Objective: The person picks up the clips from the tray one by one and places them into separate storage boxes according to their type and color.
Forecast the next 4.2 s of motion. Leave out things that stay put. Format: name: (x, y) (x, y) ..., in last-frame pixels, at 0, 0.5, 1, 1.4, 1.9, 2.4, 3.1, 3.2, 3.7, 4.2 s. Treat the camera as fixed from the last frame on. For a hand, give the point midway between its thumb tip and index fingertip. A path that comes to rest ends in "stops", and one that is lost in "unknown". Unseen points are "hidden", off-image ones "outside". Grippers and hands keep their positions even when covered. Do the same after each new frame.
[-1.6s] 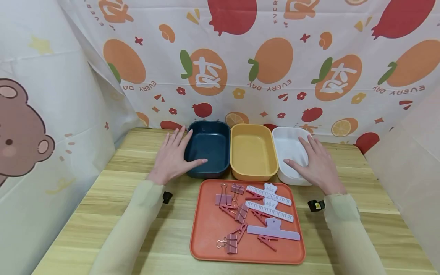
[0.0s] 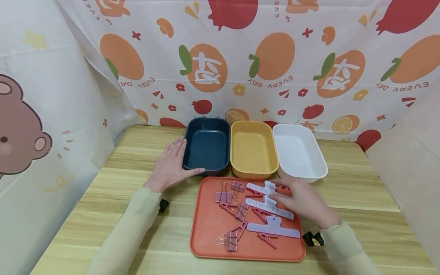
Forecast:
lavender plastic bag clip: (269, 207) (269, 206) (269, 206) (269, 206) (271, 208) (273, 209) (275, 205) (275, 204) (272, 193) (269, 182)
right hand: (258, 190) (256, 204) (259, 206) (261, 208) (260, 206) (263, 207) (264, 202) (264, 201) (261, 192) (259, 180)

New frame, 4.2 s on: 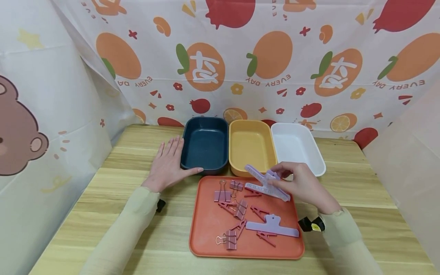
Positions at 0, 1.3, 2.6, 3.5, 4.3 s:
lavender plastic bag clip: (267, 181) (254, 155) (225, 141) (210, 145) (200, 151)
right hand: (258, 179) (246, 152) (218, 136) (201, 137) (201, 136)

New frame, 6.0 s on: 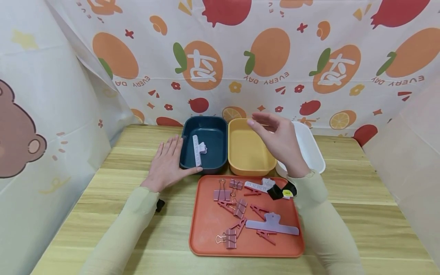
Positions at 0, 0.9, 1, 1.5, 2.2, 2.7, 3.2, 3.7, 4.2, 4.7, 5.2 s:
right hand: (239, 118) (258, 133) (260, 136) (261, 146) (262, 157) (264, 166) (264, 173) (258, 184) stops

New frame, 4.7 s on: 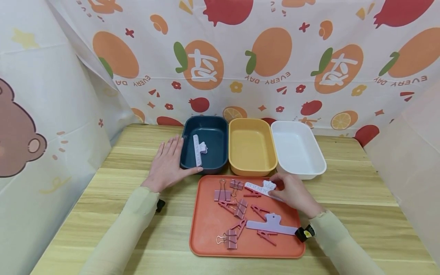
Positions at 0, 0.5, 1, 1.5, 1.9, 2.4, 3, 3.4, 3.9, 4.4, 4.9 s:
lavender plastic bag clip: (267, 189) (267, 190) (267, 193) (267, 194) (268, 195) (267, 193) (266, 190) (264, 187) (260, 182) (255, 177) (250, 173)
right hand: (258, 188) (258, 188) (257, 188) (256, 189) (257, 189) (256, 188) (255, 186) (254, 183) (250, 178) (245, 172) (240, 168)

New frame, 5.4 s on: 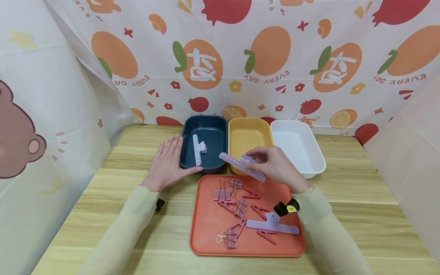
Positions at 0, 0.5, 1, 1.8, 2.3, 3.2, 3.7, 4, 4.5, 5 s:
lavender plastic bag clip: (243, 166) (235, 161) (229, 155) (219, 145) (212, 140) (210, 142) (212, 146) stops
right hand: (233, 161) (226, 156) (221, 151) (211, 140) (205, 135) (202, 134) (203, 137) (204, 135) (202, 132) (207, 127)

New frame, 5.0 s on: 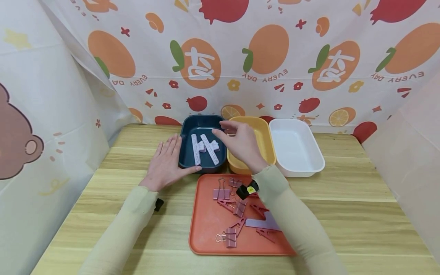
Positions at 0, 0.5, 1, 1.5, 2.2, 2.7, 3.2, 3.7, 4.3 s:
right hand: (205, 126) (213, 125) (225, 126) (241, 129) (258, 147) (262, 167) (263, 182) (260, 196) (258, 208)

